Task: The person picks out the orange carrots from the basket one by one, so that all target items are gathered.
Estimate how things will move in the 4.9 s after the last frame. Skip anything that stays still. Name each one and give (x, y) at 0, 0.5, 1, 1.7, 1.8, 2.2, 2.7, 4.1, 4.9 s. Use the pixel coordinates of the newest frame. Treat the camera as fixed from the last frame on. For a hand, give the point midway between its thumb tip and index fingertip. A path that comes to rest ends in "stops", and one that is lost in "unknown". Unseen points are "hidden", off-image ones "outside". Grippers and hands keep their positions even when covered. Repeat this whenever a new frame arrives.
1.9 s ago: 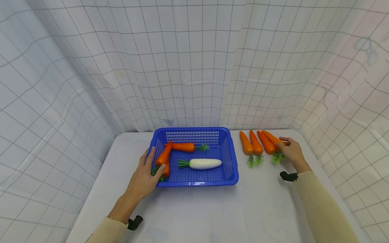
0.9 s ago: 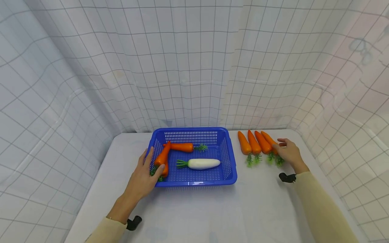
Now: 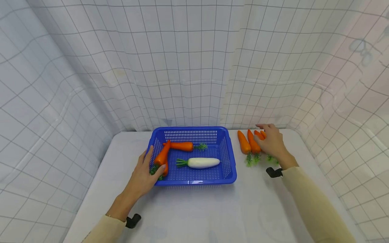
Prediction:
orange toy carrot: (183, 146) (183, 146) (183, 146) (183, 146) (183, 146) (183, 147) (182, 150) (198, 141) (222, 136)
right hand: (249, 131) (225, 128) (204, 132) (185, 143) (183, 145) (178, 148) (177, 151) (198, 142) (220, 138)

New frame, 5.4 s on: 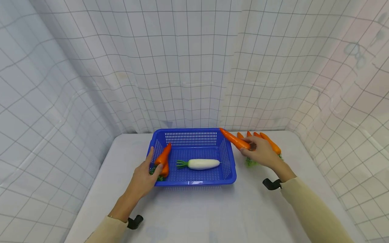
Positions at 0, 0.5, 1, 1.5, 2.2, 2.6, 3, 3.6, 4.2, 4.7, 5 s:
orange toy carrot: (236, 140) (247, 149) (252, 165) (250, 174) (245, 176) (244, 177) (244, 178) (245, 183) stops
right hand: (235, 145) (246, 155) (250, 171) (248, 180) (239, 178) (238, 179) (238, 176) (237, 178) (239, 168) (226, 148) (208, 143)

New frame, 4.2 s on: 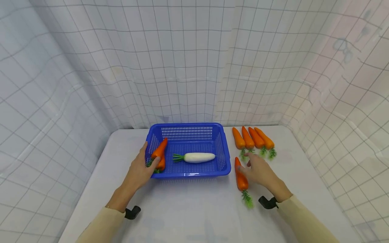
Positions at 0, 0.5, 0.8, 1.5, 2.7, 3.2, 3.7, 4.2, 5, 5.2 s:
orange toy carrot: (159, 151) (159, 151) (159, 151) (159, 151) (158, 152) (164, 149) (171, 135) (182, 130) (209, 134) (217, 135)
right hand: (234, 161) (221, 142) (204, 137) (174, 137) (149, 149) (154, 146) (162, 133) (173, 126) (203, 127) (211, 128)

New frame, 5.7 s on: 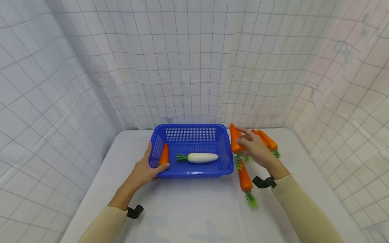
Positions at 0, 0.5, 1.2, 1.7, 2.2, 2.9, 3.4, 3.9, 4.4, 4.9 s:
orange toy carrot: (236, 140) (245, 144) (255, 148) (258, 160) (253, 169) (250, 168) (239, 154) stops
right hand: (230, 134) (240, 140) (249, 148) (251, 158) (246, 168) (247, 166) (247, 158) (227, 139) (190, 137) (170, 139)

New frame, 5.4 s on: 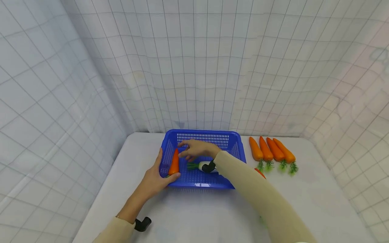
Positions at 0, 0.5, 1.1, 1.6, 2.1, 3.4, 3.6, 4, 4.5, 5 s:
orange toy carrot: (174, 164) (174, 164) (174, 165) (174, 165) (173, 163) (188, 147) (191, 145) (198, 144) (206, 144) (218, 145)
right hand: (172, 152) (168, 155) (167, 160) (166, 161) (164, 158) (178, 141) (180, 138) (186, 136) (194, 135) (206, 136)

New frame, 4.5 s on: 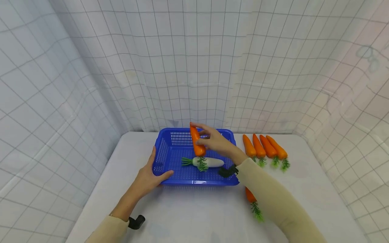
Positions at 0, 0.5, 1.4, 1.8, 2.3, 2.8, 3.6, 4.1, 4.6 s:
orange toy carrot: (198, 141) (209, 142) (237, 150) (248, 155) (260, 165) (271, 173) (272, 182) (272, 184) (272, 185)
right hand: (187, 133) (198, 134) (227, 140) (238, 147) (249, 156) (258, 165) (258, 174) stops

